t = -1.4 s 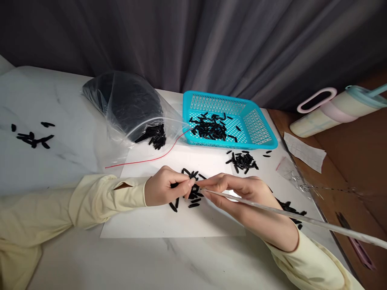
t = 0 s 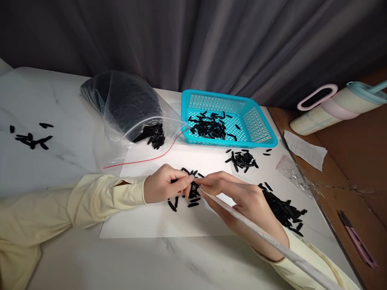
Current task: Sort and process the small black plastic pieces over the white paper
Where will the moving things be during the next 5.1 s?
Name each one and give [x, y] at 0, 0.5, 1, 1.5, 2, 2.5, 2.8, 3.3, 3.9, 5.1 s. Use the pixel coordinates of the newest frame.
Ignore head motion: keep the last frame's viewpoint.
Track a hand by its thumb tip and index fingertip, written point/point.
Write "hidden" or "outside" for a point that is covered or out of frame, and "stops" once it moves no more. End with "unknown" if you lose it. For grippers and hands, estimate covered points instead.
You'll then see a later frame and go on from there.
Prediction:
long white plastic-wrapped pointed tool: [263, 234] [223, 235] [230, 231] [260, 227] [292, 211] [261, 235] [246, 250] stops
handful of small black plastic pieces: [174, 182] [179, 187] [179, 187] [179, 189] [178, 191] [179, 193] [175, 187] [175, 188] [175, 189] [178, 194]
small black plastic piece: [194, 183] [194, 178] [194, 177] [195, 175] [195, 174] [192, 174] [198, 174] [199, 183] [197, 186] [204, 185]
left hand: [195, 178]/[185, 200] [194, 171]/[186, 194] [194, 171]/[185, 192] [193, 174]/[185, 194] [191, 173]/[185, 191] [192, 176]/[184, 194] [197, 170]/[186, 189] [198, 176]/[183, 193] [198, 179]/[180, 196] [205, 177]/[196, 188]
right hand: [207, 191]/[205, 205] [205, 192]/[192, 193] [202, 191]/[194, 188] [203, 182]/[206, 191] [209, 184]/[214, 194] [238, 188]/[229, 183] [231, 189]/[224, 183] [201, 189]/[201, 194] [199, 190]/[196, 207] [208, 187]/[213, 188]

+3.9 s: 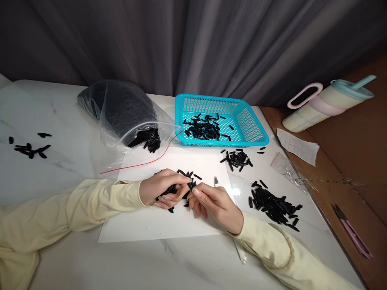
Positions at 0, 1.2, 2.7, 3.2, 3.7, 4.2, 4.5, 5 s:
handful of small black plastic pieces: [170, 190] [173, 195] [173, 192] [173, 192] [172, 195] [172, 194] [173, 198] [174, 202]
left hand: [192, 179]/[175, 197] [198, 177]/[190, 188] [194, 177]/[188, 189] [195, 176]/[188, 191] [195, 177]/[185, 199] [196, 177]/[182, 203] [199, 183]/[182, 203] [197, 186]/[181, 207]
right hand: [194, 190]/[192, 207] [201, 186]/[207, 188] [200, 186]/[200, 187] [201, 186]/[200, 187] [201, 184]/[201, 188] [199, 188]/[198, 190] [198, 188]/[196, 186] [198, 193]/[188, 174]

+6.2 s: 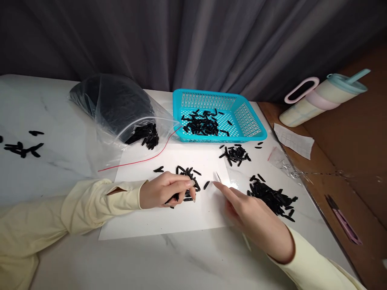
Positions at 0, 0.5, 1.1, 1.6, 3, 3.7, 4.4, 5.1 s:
long white plastic-wrapped pointed tool: [243, 232] [266, 194] [290, 202] [319, 177] [307, 176] [262, 228] [307, 198] [309, 185]
handful of small black plastic pieces: [173, 197] [170, 189] [168, 186] [162, 201] [162, 199] [160, 192] [157, 195] [155, 197]
small black plastic piece: [195, 184] [189, 180] [191, 170] [194, 176] [192, 173] [189, 167] [190, 165] [189, 169]
left hand: [194, 181]/[190, 202] [190, 177]/[180, 196] [189, 169]/[184, 191] [185, 170]/[191, 203] [183, 167]/[199, 193] [184, 162]/[171, 201] [180, 161]/[192, 189] [179, 162]/[191, 197]
right hand: [231, 201]/[215, 183] [235, 182]/[242, 191] [223, 186]/[224, 192] [219, 182]/[218, 186] [209, 176]/[201, 176] [205, 184]/[195, 185] [211, 172]/[206, 168] [228, 174]/[226, 182]

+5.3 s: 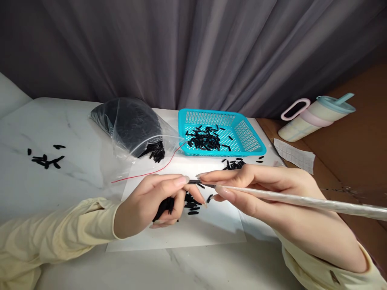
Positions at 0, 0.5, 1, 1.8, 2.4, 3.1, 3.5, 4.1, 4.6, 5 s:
long white plastic-wrapped pointed tool: [290, 199] [291, 200] [291, 202] [241, 230] [300, 184] [295, 192] [293, 191] [293, 190] [293, 201] [259, 239]
handful of small black plastic pieces: [165, 207] [167, 208] [168, 208] [172, 200] [167, 209] [169, 209] [169, 209] stops
left hand: [186, 177]/[201, 206] [186, 179]/[201, 208] [187, 179]/[202, 205] [187, 175]/[195, 199] [185, 178]/[195, 209] stops
right hand: [221, 190]/[223, 203] [220, 191]/[224, 204] [220, 189]/[222, 205] [209, 188]/[199, 183] [218, 183]/[223, 195] [213, 189]/[217, 200] [213, 189]/[218, 203] [213, 188]/[218, 202] [214, 190]/[214, 203] [220, 202]/[202, 208]

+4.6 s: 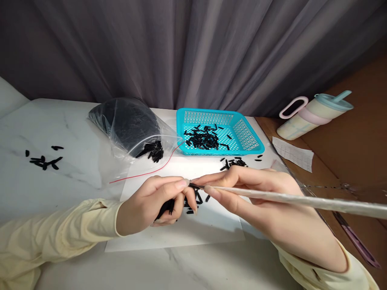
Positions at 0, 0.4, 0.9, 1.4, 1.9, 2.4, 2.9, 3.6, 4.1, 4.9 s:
long white plastic-wrapped pointed tool: [287, 199] [254, 237] [241, 234] [284, 225] [287, 226] [284, 231] [227, 239] [232, 236] [292, 209] [290, 204]
right hand: [210, 189]/[210, 202] [216, 200]/[199, 207] [214, 202]/[199, 207] [217, 193]/[218, 208] [216, 201]/[215, 213] [215, 200]/[205, 205] [224, 207]/[198, 210] [214, 202]/[200, 206] [215, 192]/[217, 206] [213, 192]/[216, 207]

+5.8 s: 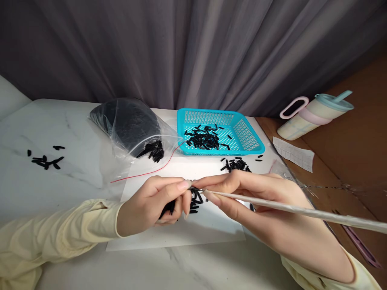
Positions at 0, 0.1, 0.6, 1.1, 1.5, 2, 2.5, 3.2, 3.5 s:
long white plastic-wrapped pointed tool: [287, 208] [287, 214] [218, 244] [206, 240] [229, 231] [285, 213] [284, 216] [229, 238] [210, 238]
handful of small black plastic pieces: [168, 209] [168, 209] [169, 203] [169, 197] [169, 198] [169, 204] [169, 206] [169, 204] [168, 199]
small black plastic piece: [194, 188] [193, 189] [190, 185] [188, 179] [190, 179] [194, 182] [193, 186] [191, 184] [188, 180]
right hand: [211, 194]/[212, 207] [211, 196]/[210, 207] [217, 211]/[194, 207] [206, 206]/[188, 196] [204, 194]/[195, 191] [211, 190]/[215, 204] [211, 193]/[212, 208] [208, 201]/[192, 199] [206, 201]/[186, 197]

